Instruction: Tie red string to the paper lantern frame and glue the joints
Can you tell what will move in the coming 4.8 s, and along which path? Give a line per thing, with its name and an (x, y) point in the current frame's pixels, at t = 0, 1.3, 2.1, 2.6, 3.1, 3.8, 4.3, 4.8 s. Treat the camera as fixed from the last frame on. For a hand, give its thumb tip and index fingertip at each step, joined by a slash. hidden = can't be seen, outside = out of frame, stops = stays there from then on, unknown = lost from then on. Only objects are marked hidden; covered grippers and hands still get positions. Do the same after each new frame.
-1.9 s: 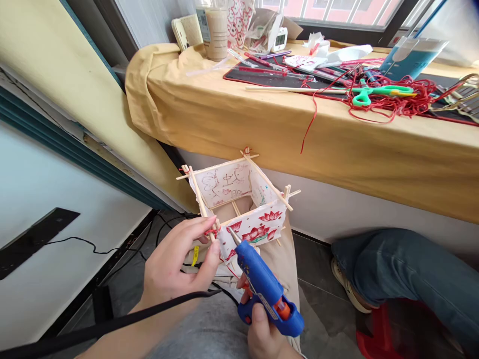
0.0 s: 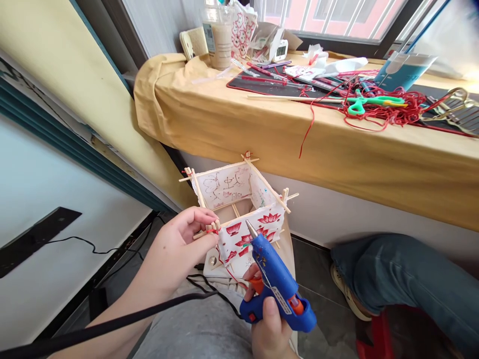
blue hot glue gun: (277, 280) (280, 283) (281, 285) (221, 265) hidden (155, 10) outside outside
paper lantern with stick frame: (239, 210) (237, 212) (234, 213) (206, 227) stops
red string piece: (308, 131) (308, 131) (308, 131) (308, 131) (308, 131) (308, 131) (312, 110) hidden
left hand: (222, 233)/(214, 229) (225, 234)/(216, 229) (222, 232)/(214, 229) (156, 276)/(170, 240) (57, 211)/(123, 197) (170, 61)/(167, 77) (267, 87)/(279, 72) unknown

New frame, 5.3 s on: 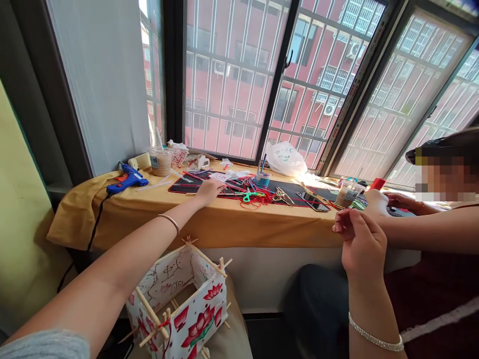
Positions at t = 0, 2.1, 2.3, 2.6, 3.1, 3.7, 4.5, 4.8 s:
red string piece: (318, 204) (208, 158) (210, 166) (222, 183) (245, 158) (248, 132) (203, 235) (237, 244)
right hand: (351, 211)/(342, 215) (243, 199)/(244, 194) (244, 197)/(239, 194) (230, 189)/(228, 188) (256, 134)/(253, 136) (280, 57)/(272, 63) (274, 145)/(275, 149) (268, 141)/(267, 144)

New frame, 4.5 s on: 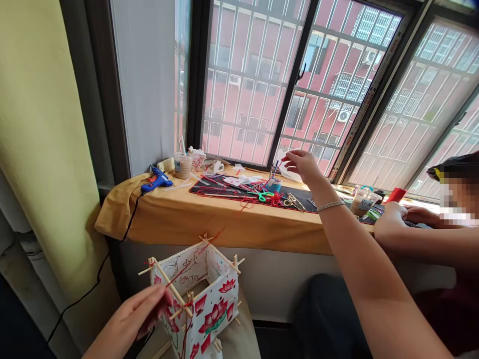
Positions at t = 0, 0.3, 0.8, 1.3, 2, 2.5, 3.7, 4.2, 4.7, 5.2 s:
paper lantern with stick frame: (199, 294) (199, 294) (199, 297) (194, 296) (190, 307) (197, 294) (165, 323) (184, 305) (191, 299) (190, 304)
red string piece: (185, 329) (185, 329) (185, 329) (185, 329) (185, 329) (185, 329) outside outside (74, 357) (89, 301)
red string piece: (221, 231) (251, 241) (254, 245) (234, 289) (227, 335) (256, 312) outside outside outside outside
right hand: (287, 152)/(288, 155) (282, 149)/(281, 151) (270, 181)/(272, 183) (231, 259)/(234, 265) (228, 286)/(230, 291) (270, 229)/(272, 231) (231, 304)/(229, 309) (201, 306)/(201, 312) (215, 295)/(211, 300) (216, 294)/(213, 298)

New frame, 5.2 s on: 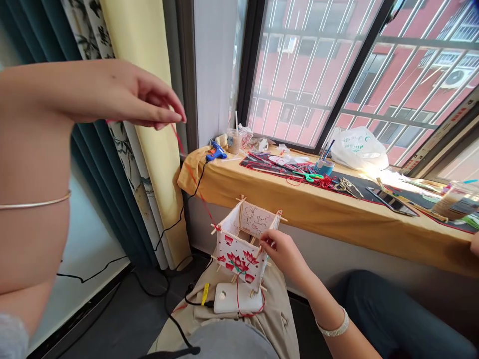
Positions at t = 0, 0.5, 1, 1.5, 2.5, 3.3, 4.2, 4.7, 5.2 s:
red string piece: (199, 216) (220, 161) (258, 157) (263, 148) (239, 138) (235, 149) (221, 159) (215, 248) (215, 248)
red string piece: (239, 294) (242, 272) (266, 212) (271, 170) (250, 148) (237, 159) (227, 159) (254, 171) hidden
right hand: (264, 243)/(261, 246) (262, 240)/(258, 243) (275, 157)/(275, 160) (295, 43)/(291, 49) outside (262, 13)/(264, 13) (253, 13)/(250, 28) (285, 81)/(285, 87) unknown

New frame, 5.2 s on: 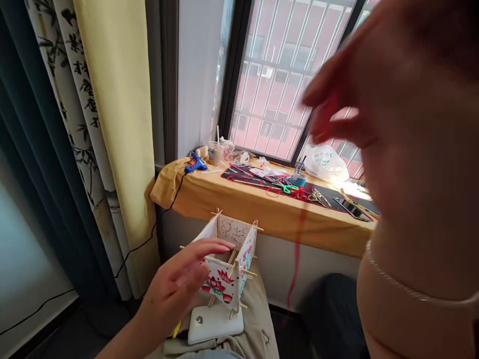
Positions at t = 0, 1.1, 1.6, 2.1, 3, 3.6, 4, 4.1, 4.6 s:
paper lantern with stick frame: (228, 257) (224, 250) (222, 249) stops
red string piece: (299, 234) (237, 272) (246, 345) (241, 340) (241, 341) (240, 340) (242, 340) (242, 340) (239, 334)
left hand: (210, 261)/(224, 251) (242, 280)/(239, 287) (241, 279)/(236, 281) (241, 280)/(238, 276) (234, 275)/(235, 282) (236, 278)/(234, 278) (238, 276)/(238, 279) (238, 275)/(239, 280) (236, 277)/(239, 286)
right hand: (315, 108)/(291, 150) (246, 265)/(242, 269) (240, 275)/(237, 280) (242, 275)/(236, 277) (237, 274)/(235, 273) (236, 273)/(234, 275) (238, 276)/(234, 274) (237, 277)/(234, 276) (238, 271)/(235, 277)

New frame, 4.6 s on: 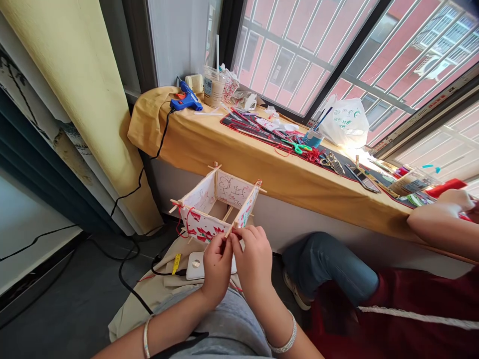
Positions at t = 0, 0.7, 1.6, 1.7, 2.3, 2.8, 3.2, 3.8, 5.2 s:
paper lantern with stick frame: (217, 205) (218, 205) (221, 206) (222, 206) (224, 207) (225, 207) (226, 205) stops
red string piece: (235, 287) (232, 284) (235, 286) (234, 285) (240, 287) (242, 286) (242, 282) (241, 282) (243, 276)
left hand: (234, 237)/(236, 244) (237, 233)/(236, 231) (239, 230)/(237, 236) (238, 231)/(237, 236) (250, 235)/(246, 237) (249, 237)/(246, 236) (248, 236)/(248, 233) (246, 234)/(244, 233) (250, 234)/(248, 231)
right hand: (237, 231)/(232, 236) (240, 234)/(236, 237) (243, 233)/(239, 234) (245, 234)/(241, 233) (252, 237)/(248, 236) (251, 236)/(246, 236) (251, 236)/(244, 230) (249, 232)/(244, 233) (254, 237)/(247, 235)

